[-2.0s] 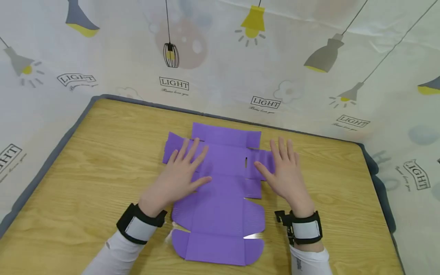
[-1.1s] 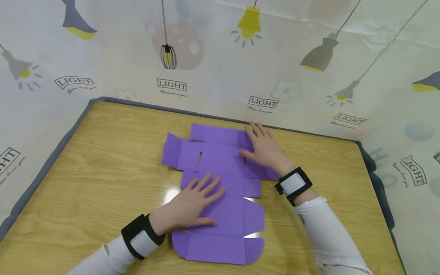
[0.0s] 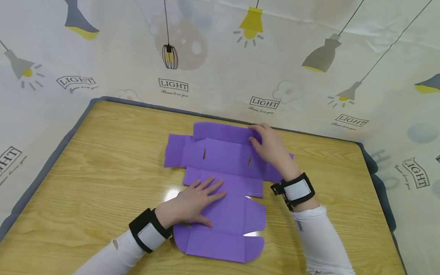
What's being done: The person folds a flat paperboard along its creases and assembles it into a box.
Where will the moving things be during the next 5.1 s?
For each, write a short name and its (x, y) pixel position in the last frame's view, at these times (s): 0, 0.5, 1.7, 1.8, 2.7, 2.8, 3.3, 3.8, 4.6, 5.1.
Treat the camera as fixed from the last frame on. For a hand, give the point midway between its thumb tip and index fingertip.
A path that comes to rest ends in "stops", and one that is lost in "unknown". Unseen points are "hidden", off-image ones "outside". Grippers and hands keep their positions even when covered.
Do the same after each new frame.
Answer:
left hand: (220, 206) (222, 201) (221, 201) (221, 201) (208, 158) (205, 156) (204, 156) (205, 157) (206, 158) (204, 160)
right hand: (249, 133) (250, 141) (247, 154) (246, 154) (246, 154) (246, 154) (245, 155) (244, 157) (244, 160) (243, 161)

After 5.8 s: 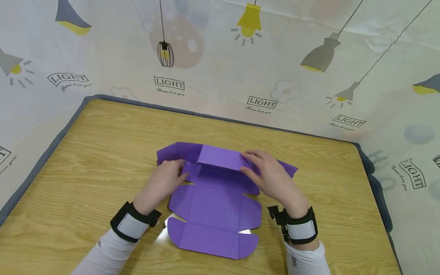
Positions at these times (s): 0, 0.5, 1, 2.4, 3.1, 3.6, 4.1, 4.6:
left hand: (189, 169) (193, 164) (199, 168) (199, 167) (198, 167) (192, 152) (182, 152) (185, 166)

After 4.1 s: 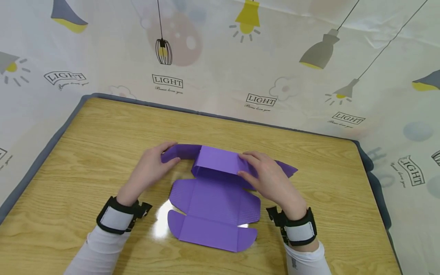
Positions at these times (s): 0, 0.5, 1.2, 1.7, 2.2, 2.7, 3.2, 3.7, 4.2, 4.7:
left hand: (181, 150) (184, 165) (188, 166) (189, 165) (187, 164) (187, 165) (186, 164) (186, 164) (190, 165) (200, 166)

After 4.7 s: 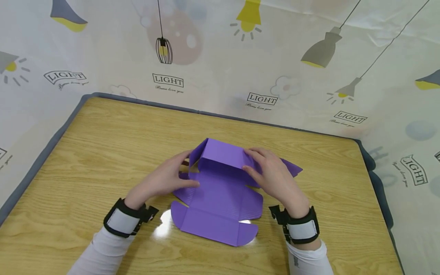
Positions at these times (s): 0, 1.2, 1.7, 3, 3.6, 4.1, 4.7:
purple paperboard box blank: (220, 186) (215, 190) (213, 193) (211, 196) (209, 198) stops
left hand: (200, 165) (202, 161) (201, 161) (197, 160) (194, 161) stops
right hand: (243, 159) (237, 161) (234, 163) (231, 164) (229, 165) (227, 165) unknown

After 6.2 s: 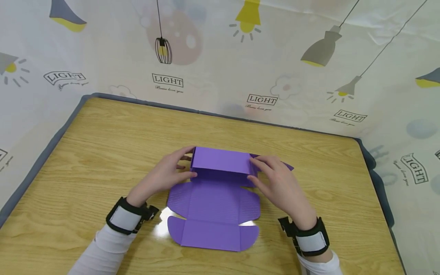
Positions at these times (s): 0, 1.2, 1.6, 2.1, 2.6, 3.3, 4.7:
right hand: (248, 167) (246, 167) (245, 168) (250, 170) (253, 178) (247, 172) (251, 169)

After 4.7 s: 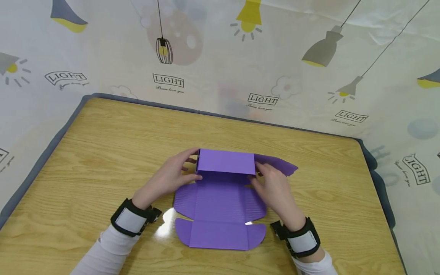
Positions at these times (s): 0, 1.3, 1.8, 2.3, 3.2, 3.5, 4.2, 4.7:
right hand: (251, 170) (268, 162) (268, 170) (268, 183) (258, 188) (257, 188) (248, 191) (252, 181)

